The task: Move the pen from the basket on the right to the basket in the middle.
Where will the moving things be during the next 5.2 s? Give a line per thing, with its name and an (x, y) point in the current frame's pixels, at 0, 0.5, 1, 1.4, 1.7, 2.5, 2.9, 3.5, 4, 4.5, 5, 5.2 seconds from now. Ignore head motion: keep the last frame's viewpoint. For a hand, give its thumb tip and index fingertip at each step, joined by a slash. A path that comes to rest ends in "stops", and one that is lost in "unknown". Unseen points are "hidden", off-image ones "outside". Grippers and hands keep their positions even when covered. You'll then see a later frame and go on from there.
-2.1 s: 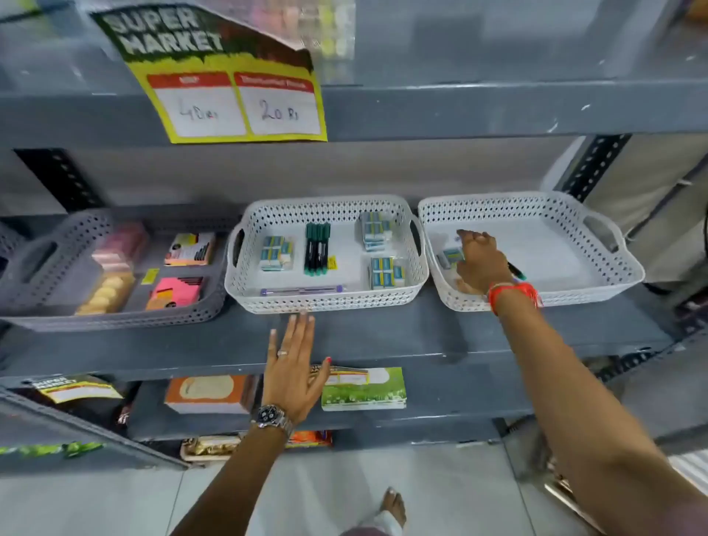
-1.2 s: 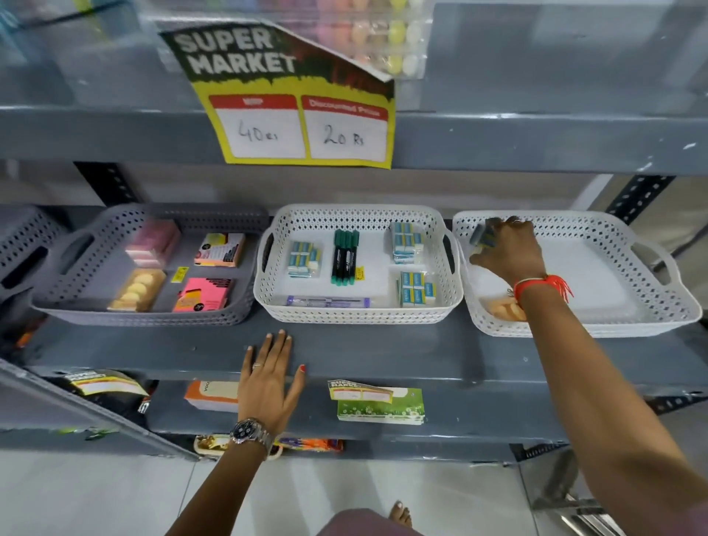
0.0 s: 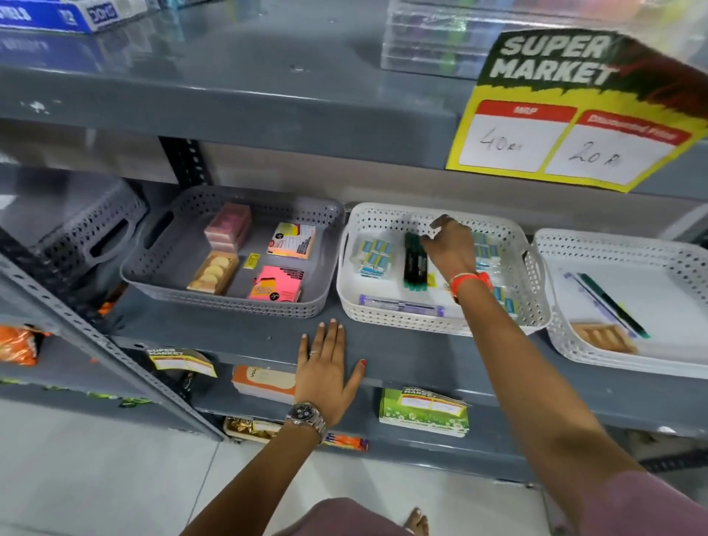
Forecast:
purple pen: (600, 303) (600, 303) (607, 276) (478, 252) (401, 302) stops
green and black pen: (613, 304) (613, 304) (613, 304) (613, 304) (613, 304) (613, 304) (587, 285) (495, 215) (435, 262) stops
left hand: (361, 352)/(337, 331) (429, 376)/(401, 354) (430, 367)/(399, 352) (366, 350)/(340, 340) (351, 347)/(329, 344) (352, 359)/(333, 338) (354, 358)/(333, 335) (351, 360)/(333, 339) (350, 361)/(333, 341) (349, 359)/(332, 338) (355, 358)/(334, 335) (355, 359)/(334, 335)
right hand: (427, 236)/(433, 229) (611, 288)/(610, 288) (613, 297)/(614, 294) (495, 258)/(483, 258) (426, 301)/(415, 299) (570, 263)/(559, 252) (616, 301)/(616, 294) (512, 230)/(505, 223) (450, 256)/(449, 252) (455, 250)/(452, 250) (591, 293)/(591, 281) (577, 332)/(607, 314)

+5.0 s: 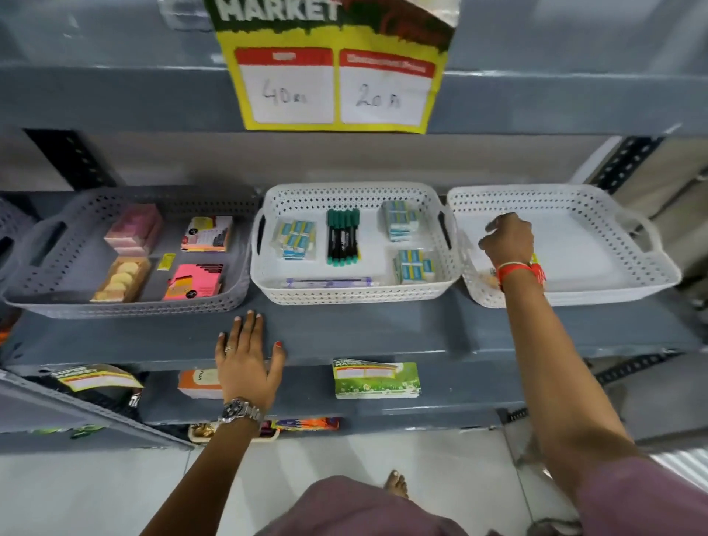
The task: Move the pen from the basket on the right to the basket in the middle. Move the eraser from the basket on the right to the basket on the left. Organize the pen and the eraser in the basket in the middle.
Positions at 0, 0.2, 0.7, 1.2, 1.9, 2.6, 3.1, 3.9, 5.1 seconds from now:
orange eraser box: (494, 280) (507, 283) (498, 256) (222, 252) (46, 275) (97, 275) (99, 276) (108, 275) (108, 275)
left hand: (278, 342)/(259, 323) (278, 343)/(259, 323) (272, 341)/(253, 324) (171, 350)/(172, 343) outside/(34, 282) (80, 237)/(106, 251) (78, 254)/(98, 251) (249, 191)/(258, 206) (265, 191)/(274, 219)
right hand: (493, 241)/(494, 230) (486, 280)/(512, 258) (472, 253)/(504, 235) (214, 252)/(259, 223) (70, 300)/(103, 247) (119, 277)/(93, 278) (104, 276)/(91, 275) (314, 234)/(311, 230) (311, 248)/(309, 235)

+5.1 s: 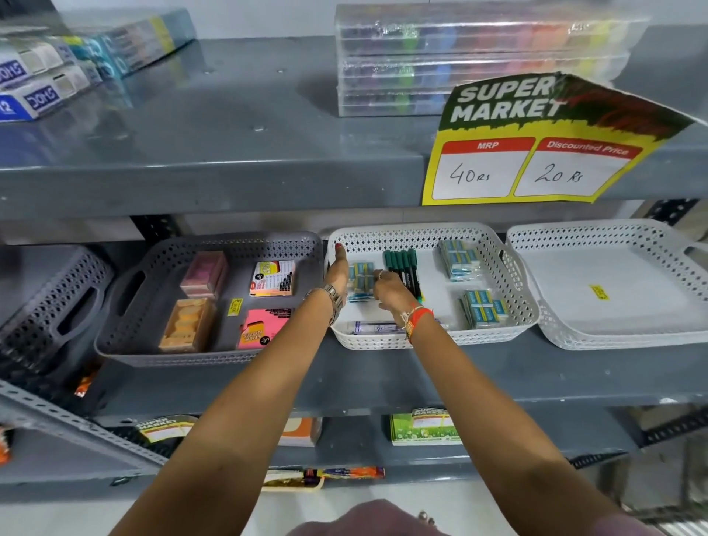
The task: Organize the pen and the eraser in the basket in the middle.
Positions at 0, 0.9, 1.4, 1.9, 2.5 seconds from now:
purple pen: (378, 327) (398, 326) (401, 328) (418, 326) (418, 326)
left hand: (341, 239)/(342, 264) (381, 310)/(366, 333) (385, 319)/(358, 327) (413, 281)/(403, 285) (416, 270)/(406, 290)
right hand: (382, 292)/(375, 278) (420, 311)/(418, 315) (414, 312)/(413, 316) (429, 292)/(420, 287) (429, 297)/(422, 300)

